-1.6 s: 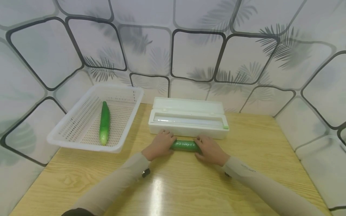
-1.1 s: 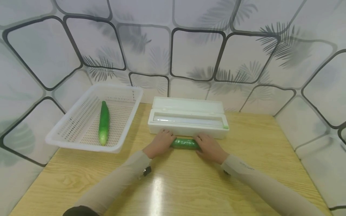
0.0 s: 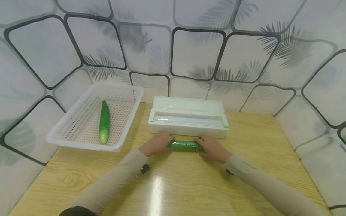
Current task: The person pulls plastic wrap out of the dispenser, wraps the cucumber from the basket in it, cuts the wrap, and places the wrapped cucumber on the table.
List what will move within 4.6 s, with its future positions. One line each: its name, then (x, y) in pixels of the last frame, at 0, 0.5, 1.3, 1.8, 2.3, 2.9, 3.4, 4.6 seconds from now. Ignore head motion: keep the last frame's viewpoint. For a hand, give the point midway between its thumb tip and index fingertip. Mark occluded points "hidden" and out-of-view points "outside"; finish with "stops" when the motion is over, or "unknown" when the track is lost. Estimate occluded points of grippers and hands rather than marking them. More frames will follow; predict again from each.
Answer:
right hand: (196, 146) (199, 147) (213, 148) (215, 148) (215, 148) (217, 149) (213, 145) (211, 148)

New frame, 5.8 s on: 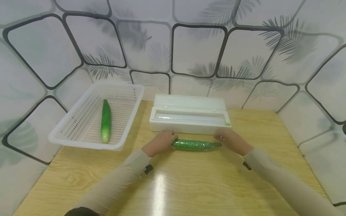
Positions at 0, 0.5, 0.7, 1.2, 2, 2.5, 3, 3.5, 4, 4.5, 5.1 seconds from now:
left hand: (176, 145) (175, 144) (169, 140) (163, 140) (162, 138) (161, 141) (162, 141) (164, 137) (165, 132) (164, 134) (163, 137)
right hand: (214, 141) (208, 144) (208, 145) (207, 145) (207, 144) (205, 143) (206, 143) (207, 143) (207, 140) (207, 142) (204, 141)

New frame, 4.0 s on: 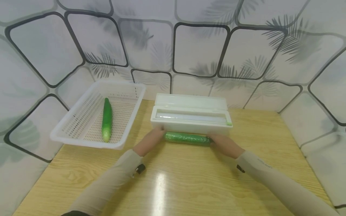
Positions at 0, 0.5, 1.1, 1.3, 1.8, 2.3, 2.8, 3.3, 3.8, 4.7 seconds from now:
left hand: (166, 132) (164, 133) (164, 137) (164, 137) (164, 140) (165, 139) (165, 136) (165, 140) (167, 135) (167, 135)

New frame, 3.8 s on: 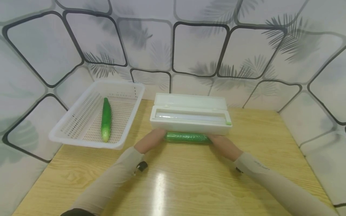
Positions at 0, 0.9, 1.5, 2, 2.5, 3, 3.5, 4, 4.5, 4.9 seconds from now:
plastic-wrapped cucumber: (189, 138) (189, 139) (189, 140) (189, 140) (189, 140) (189, 142) (201, 144) (222, 142) (250, 127) (263, 128)
left hand: (166, 135) (166, 135) (167, 134) (169, 132) (164, 134) (144, 124) (131, 124) (128, 125) stops
right hand: (207, 134) (208, 137) (209, 138) (203, 138) (190, 140) (191, 141) (202, 144) (224, 143) (254, 129) (266, 130)

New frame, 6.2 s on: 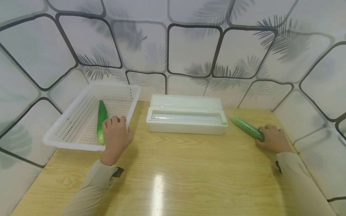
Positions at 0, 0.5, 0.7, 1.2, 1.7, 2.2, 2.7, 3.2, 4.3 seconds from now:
left hand: (125, 125) (148, 119) (166, 121) (170, 122) (170, 121) (168, 119) (163, 114) (162, 113) (161, 109)
right hand: (257, 134) (246, 125) (226, 121) (205, 123) (204, 123) (205, 118) (210, 117) (212, 116) (216, 112)

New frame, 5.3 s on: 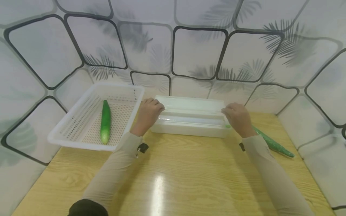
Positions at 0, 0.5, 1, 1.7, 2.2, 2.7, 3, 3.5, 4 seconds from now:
clear plastic wrap: (192, 114) (193, 114) (193, 114) (194, 115) (195, 116) (195, 118) stops
left hand: (163, 108) (163, 108) (162, 108) (162, 110) (161, 113) (161, 115) (160, 117) (160, 118) (158, 120)
right hand: (223, 111) (225, 110) (226, 111) (228, 112) (230, 114) (232, 116) (233, 117) (235, 119) (236, 120)

